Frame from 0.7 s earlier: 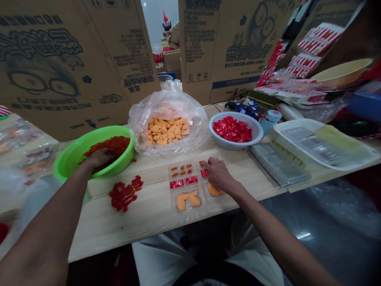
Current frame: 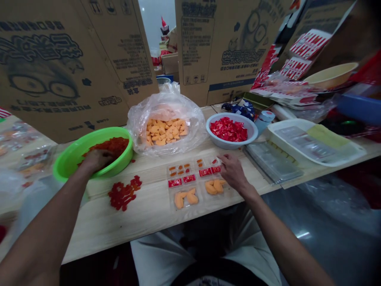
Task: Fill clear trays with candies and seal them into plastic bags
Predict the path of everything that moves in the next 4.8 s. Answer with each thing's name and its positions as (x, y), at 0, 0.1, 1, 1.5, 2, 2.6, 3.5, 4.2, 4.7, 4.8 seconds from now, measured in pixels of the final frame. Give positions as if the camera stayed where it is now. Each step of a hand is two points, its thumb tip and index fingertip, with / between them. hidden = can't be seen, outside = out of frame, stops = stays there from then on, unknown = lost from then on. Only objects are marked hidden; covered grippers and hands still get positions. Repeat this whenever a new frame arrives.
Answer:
handful of red-orange candies: hidden (101, 150) (199, 153) (209, 160) (212, 160) (208, 153) (209, 163) stops
right hand: (223, 165)/(217, 158) (235, 167)/(229, 160) (221, 175)/(218, 163) (222, 175)/(219, 164) (222, 175)/(218, 164) (223, 166)/(216, 160) (225, 168)/(216, 157) (215, 169)/(203, 163) (221, 172)/(213, 168) (223, 172)/(213, 167)

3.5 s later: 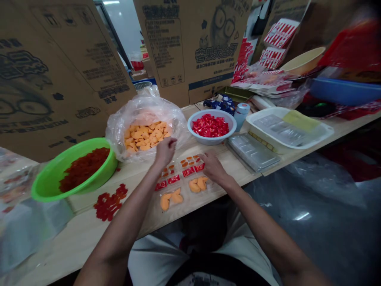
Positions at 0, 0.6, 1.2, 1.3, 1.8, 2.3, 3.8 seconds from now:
left hand: (174, 143)/(177, 141) (146, 167)/(150, 164) (189, 175)/(189, 173) (184, 170)/(186, 169) (184, 166)/(187, 168) (178, 160)/(178, 157) unknown
right hand: (207, 166)/(198, 156) (197, 168)/(186, 164) (203, 170)/(196, 166) (205, 169)/(196, 166) (203, 167)/(195, 162) (201, 167)/(191, 160) (209, 165)/(199, 159)

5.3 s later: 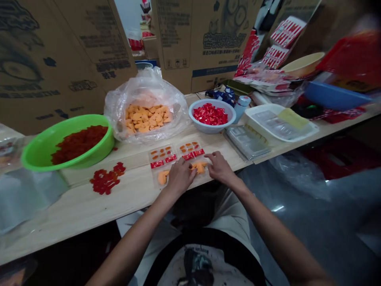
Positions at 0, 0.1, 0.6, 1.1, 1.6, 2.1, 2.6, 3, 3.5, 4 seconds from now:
stack of clear plastic lids: (248, 141) (248, 141) (248, 141) (248, 141) (248, 141) (248, 141) (248, 141) (248, 141) (248, 141) (249, 133)
left hand: (193, 169)/(190, 168) (196, 169)/(192, 167) (173, 168)/(177, 163) (160, 183)/(166, 179) (164, 173)/(167, 163) (177, 170)/(175, 157) (178, 168)/(175, 155) (175, 160)/(173, 149) (239, 156)/(239, 152) (258, 138)/(252, 138)
right hand: (210, 163)/(205, 155) (205, 168)/(203, 160) (211, 165)/(210, 159) (180, 186)/(172, 180) (182, 169)/(178, 158) (187, 160)/(189, 147) (183, 156)/(184, 145) (205, 146)/(207, 133) (242, 147)/(245, 133) (253, 141)/(257, 125)

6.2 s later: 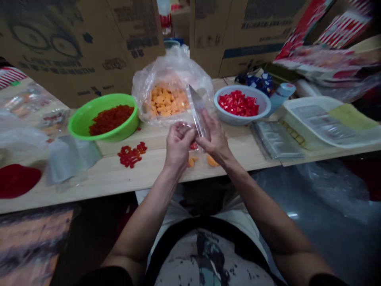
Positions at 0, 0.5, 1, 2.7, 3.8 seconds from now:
clear candy tray: (213, 157) (213, 157) (213, 157) (213, 157) (210, 148)
stack of clear plastic lids: (199, 113) (208, 115) (217, 118) (287, 121) (282, 140)
clear plastic lid: (186, 131) (185, 151) (171, 149) stops
clear plastic lid: hidden hidden hidden (237, 140) (211, 147)
left hand: (194, 129)/(184, 124) (186, 160)/(178, 149) (190, 162)/(187, 150) (215, 138)/(214, 142) (211, 170)/(211, 161)

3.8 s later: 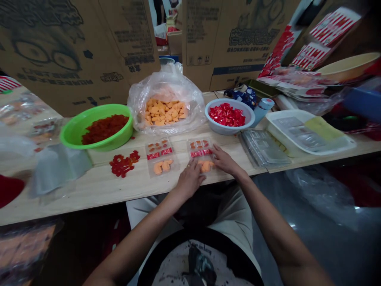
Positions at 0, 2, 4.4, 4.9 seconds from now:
clear candy tray: (161, 156) (180, 166) (179, 203) (190, 160)
clear candy tray: (202, 155) (224, 153) stops
clear plastic lid: (161, 156) (180, 166) (180, 202) (190, 159)
clear plastic lid: (202, 154) (224, 152) stops
clear plastic bag: hidden (54, 173) hidden (165, 154)
left hand: (203, 177)/(203, 168) (69, 183)/(67, 186) unknown
right hand: (212, 159)/(207, 148) (182, 164)/(180, 155) (185, 184)/(170, 169) (193, 152)/(188, 149)

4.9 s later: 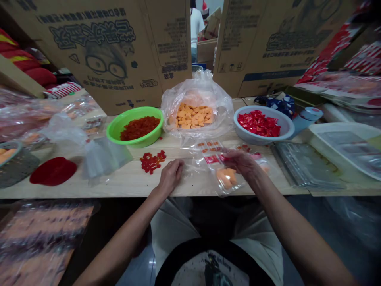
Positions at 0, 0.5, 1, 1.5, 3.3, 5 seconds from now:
clear candy tray: (220, 165) (219, 209) (223, 191) (217, 179) (209, 148) hidden
clear candy tray: (254, 160) (254, 160) (254, 160) (254, 160) (252, 162) (205, 167)
clear plastic lid: (220, 164) (219, 209) (223, 191) (217, 178) (209, 148) hidden
clear plastic lid: (254, 159) (254, 159) (254, 159) (254, 159) (252, 161) (205, 166)
clear plastic bag: (193, 156) (199, 145) (201, 151) (208, 153) (209, 149) hidden
left hand: (181, 167)/(185, 164) (195, 169)/(204, 158) (189, 167)/(205, 158) (192, 181)/(211, 167) (212, 172)/(214, 169) (108, 170)/(104, 175)
right hand: (224, 157)/(219, 153) (218, 185)/(216, 186) (223, 174)/(219, 172) (218, 167)/(213, 157) (266, 158)/(263, 152) (198, 169)/(199, 163)

